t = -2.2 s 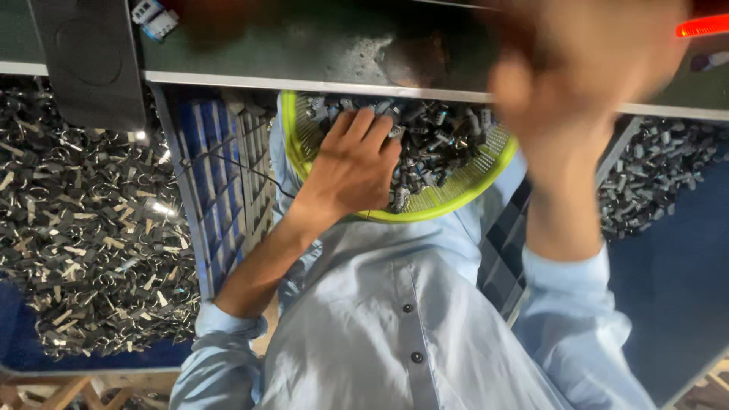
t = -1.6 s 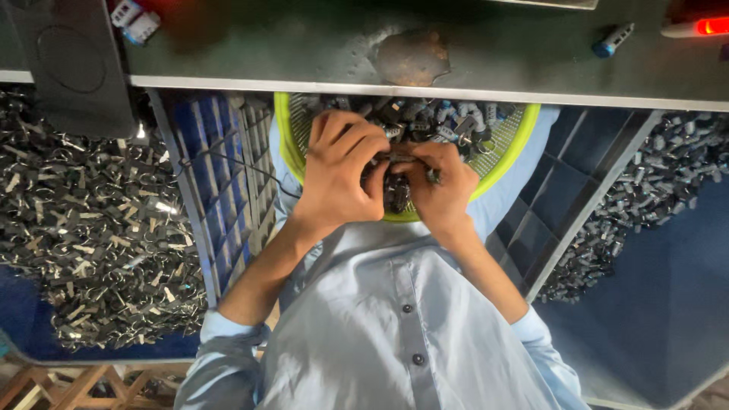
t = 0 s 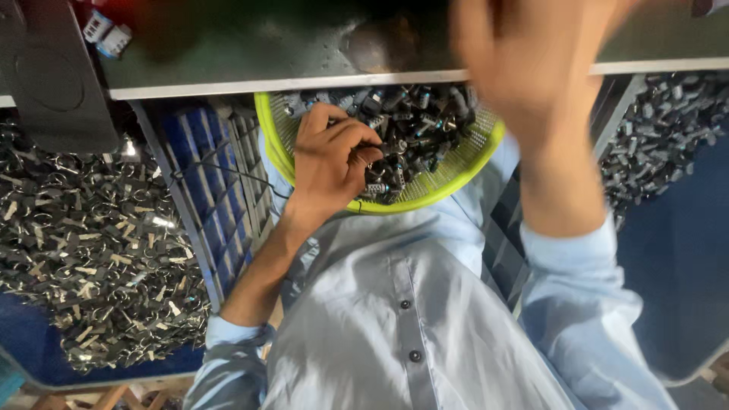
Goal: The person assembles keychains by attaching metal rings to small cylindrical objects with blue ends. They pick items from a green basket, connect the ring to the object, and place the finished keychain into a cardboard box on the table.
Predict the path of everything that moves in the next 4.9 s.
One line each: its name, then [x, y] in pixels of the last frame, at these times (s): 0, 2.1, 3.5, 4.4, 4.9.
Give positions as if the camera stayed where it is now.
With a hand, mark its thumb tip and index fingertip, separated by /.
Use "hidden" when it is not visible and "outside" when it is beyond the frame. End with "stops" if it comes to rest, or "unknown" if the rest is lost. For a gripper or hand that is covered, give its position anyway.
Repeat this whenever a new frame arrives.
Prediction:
grey cylindrical keychain piece with blue end: hidden hidden [402, 153] [403, 164] [366, 160]
left hand: [378, 150]/[373, 143] [347, 165]/[346, 156] [370, 162]/[380, 148] [388, 176]/[371, 171] [355, 173]/[350, 159]
right hand: [487, 16]/outside [475, 19]/[463, 16] [419, 153]/[405, 143] [415, 161]/[428, 159] [405, 169]/[425, 139]

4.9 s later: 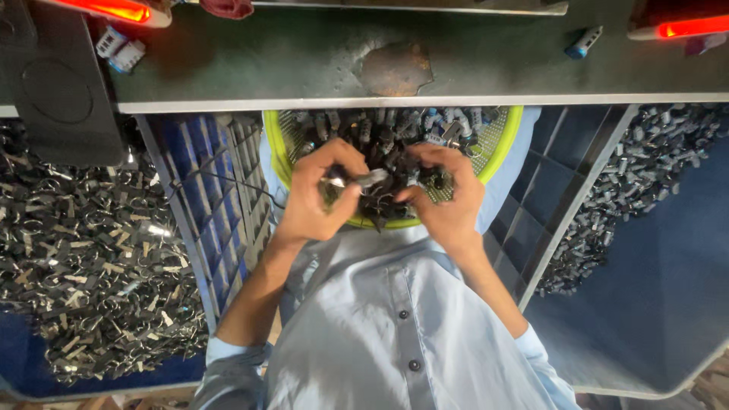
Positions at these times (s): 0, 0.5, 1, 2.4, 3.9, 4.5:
grey cylindrical keychain piece with blue end: hidden hidden [404, 177] hidden outside hidden
left hand: [358, 189]/[355, 176] [363, 198]/[359, 181] [387, 187]/[385, 176] [410, 209]/[396, 189] [385, 195]/[385, 188] [371, 169]/[367, 163]
right hand: [405, 185]/[427, 157] [397, 191]/[390, 164] [410, 183]/[409, 169] unknown

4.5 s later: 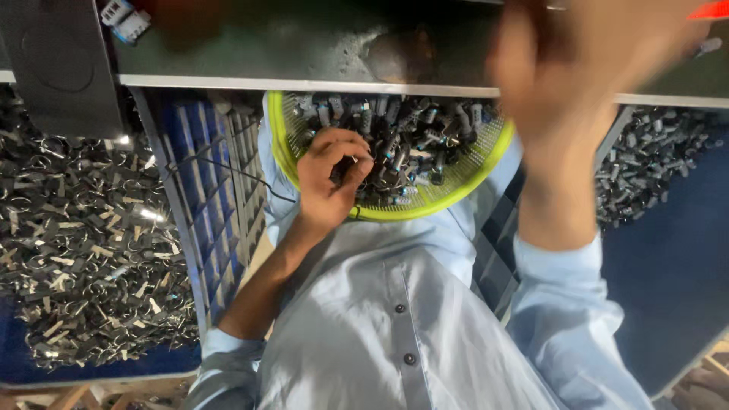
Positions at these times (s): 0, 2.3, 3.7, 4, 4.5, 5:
grey cylindrical keychain piece with blue end: hidden hidden [478, 156] outside outside outside
left hand: [369, 160]/[366, 154] [400, 194]/[389, 176] [380, 175]/[386, 169] [338, 158]/[351, 149] [364, 130]/[371, 144] [384, 209]/[406, 184]

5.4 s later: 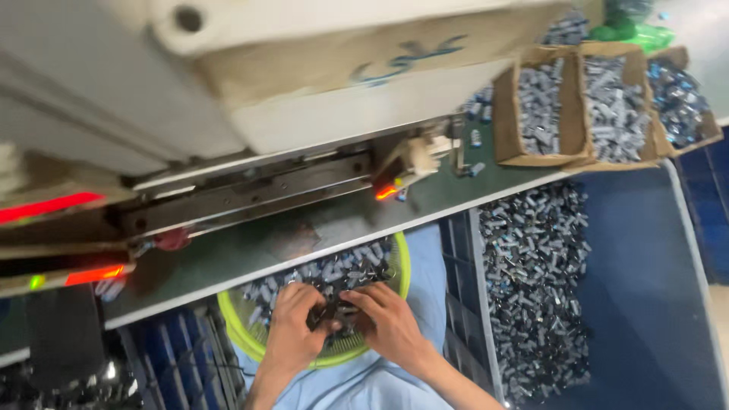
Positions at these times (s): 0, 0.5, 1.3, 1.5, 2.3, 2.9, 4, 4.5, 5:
grey cylindrical keychain piece with blue end: hidden [346, 302] [356, 290] [459, 251] [344, 231] [262, 166] hidden hidden hidden
left hand: [337, 323]/[322, 307] [335, 311]/[334, 297] [340, 324]/[339, 317] [337, 334]/[335, 328] [315, 323]/[314, 304] [317, 322]/[316, 308] [330, 317]/[322, 306] [310, 321]/[305, 315] [304, 322]/[295, 318]
right hand: [355, 322]/[343, 298] [359, 301]/[344, 291] [388, 280]/[396, 284] [445, 258]/[464, 234] [351, 234]/[360, 217] [306, 177]/[278, 170] [356, 304]/[338, 301] [319, 184]/[329, 187] [327, 203]/[322, 198]

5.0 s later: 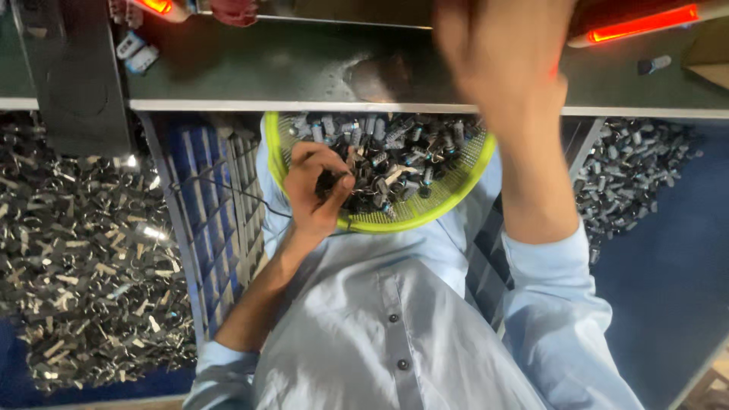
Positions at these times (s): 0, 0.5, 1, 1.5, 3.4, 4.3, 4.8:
grey cylindrical keychain piece with blue end: hidden hidden [404, 177] [450, 166] hidden hidden hidden
left hand: [353, 178]/[344, 170] [351, 177]/[339, 170] [383, 192]/[380, 174] [346, 182]/[347, 164] [345, 208]/[348, 180] [347, 210]/[356, 170] [358, 186]/[355, 164]
right hand: [451, 28]/[449, 18] [399, 188]/[389, 171] [409, 182]/[422, 165] [445, 159]/[469, 161] unknown

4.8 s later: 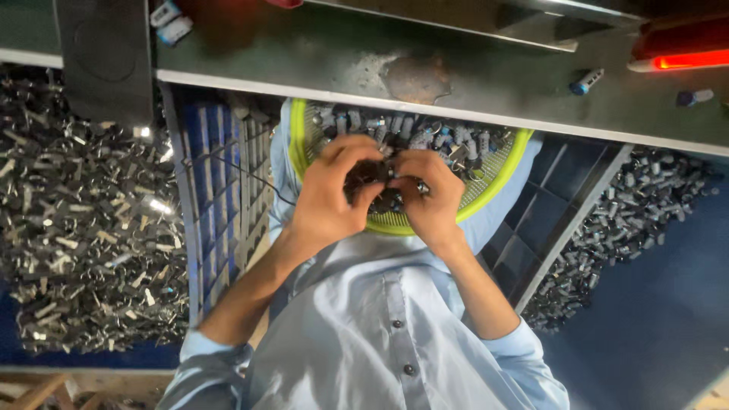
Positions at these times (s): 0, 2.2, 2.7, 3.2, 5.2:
left hand: [376, 185]/[377, 162] [513, 323]/[537, 246] [519, 322]/[543, 242] [375, 192]/[381, 191] [370, 160]/[355, 155]

